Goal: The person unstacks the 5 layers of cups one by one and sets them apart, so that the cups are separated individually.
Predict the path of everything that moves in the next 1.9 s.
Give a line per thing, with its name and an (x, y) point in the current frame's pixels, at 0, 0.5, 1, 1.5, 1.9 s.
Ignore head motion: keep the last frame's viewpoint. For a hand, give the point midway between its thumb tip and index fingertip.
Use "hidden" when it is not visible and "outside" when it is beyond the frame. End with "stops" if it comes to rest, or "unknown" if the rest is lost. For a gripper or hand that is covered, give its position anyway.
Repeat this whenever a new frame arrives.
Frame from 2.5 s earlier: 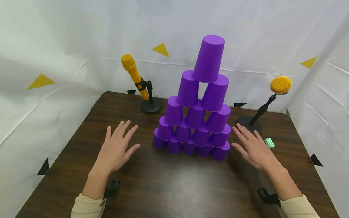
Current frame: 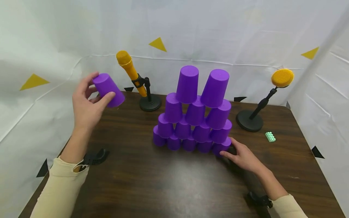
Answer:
purple plastic cup: (109, 90) (91, 118) (90, 122) stops
left hand: (111, 84) (93, 112) (92, 116) (92, 104) (142, 92)

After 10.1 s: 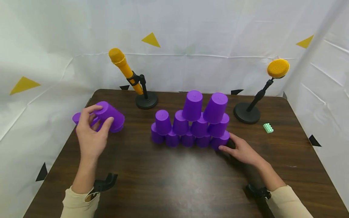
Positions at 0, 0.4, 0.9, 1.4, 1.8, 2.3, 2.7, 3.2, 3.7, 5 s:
purple plastic cup: (110, 115) (76, 134) stops
purple plastic cup: (193, 106) (193, 106) (193, 106) (193, 106) (193, 106) (193, 106) (193, 105) (182, 106) (108, 119) (93, 136)
left hand: (112, 113) (79, 128) (79, 132) (77, 131) (73, 119) (170, 109) (197, 104) (185, 105) (117, 118) (92, 129)

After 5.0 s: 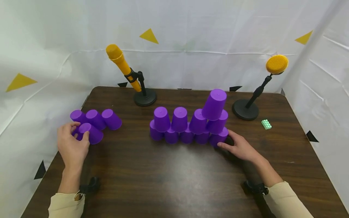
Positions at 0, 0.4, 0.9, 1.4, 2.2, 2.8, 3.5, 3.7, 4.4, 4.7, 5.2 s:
purple plastic cup: (214, 104) (214, 104) (214, 104) (215, 104) (109, 125) (109, 131) stops
purple plastic cup: (162, 119) (162, 119) (162, 119) (162, 119) (162, 119) (162, 119) (162, 119) (162, 119) (163, 120) (163, 119) (129, 122)
left hand: (90, 126) (130, 113) (212, 105) (218, 103) (115, 123) (114, 129) (110, 126) (122, 120) (169, 116) (166, 117) (133, 121)

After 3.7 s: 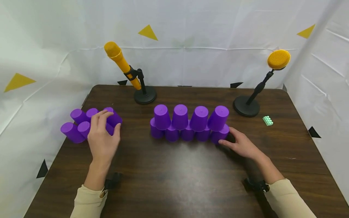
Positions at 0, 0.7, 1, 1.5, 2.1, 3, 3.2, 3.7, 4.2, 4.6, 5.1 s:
purple plastic cup: (162, 117) (163, 118) (162, 117) (129, 121) (130, 118) (133, 115) stops
purple plastic cup: (180, 117) (180, 117) (180, 117) (180, 117) (180, 117) (180, 117) (180, 117) (183, 117) (152, 115) (128, 127) (126, 129)
left hand: (122, 119) (169, 114) (166, 115) (134, 119) (134, 115) (144, 105) (167, 109) (186, 114) (153, 114) (131, 125) (130, 127)

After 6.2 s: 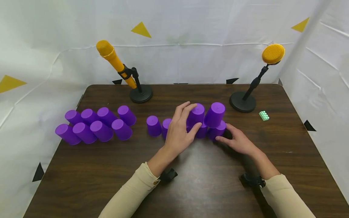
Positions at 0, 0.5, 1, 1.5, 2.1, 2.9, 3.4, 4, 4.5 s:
purple plastic cup: (196, 116) (192, 118) (113, 134) (63, 150) (62, 150) stops
purple plastic cup: (214, 115) (214, 115) (214, 115) (214, 115) (214, 115) (214, 115) (217, 114) (163, 126) (81, 146)
left hand: (199, 114) (196, 115) (116, 131) (65, 143) (63, 145) (189, 119) (221, 113) (167, 126) (86, 141)

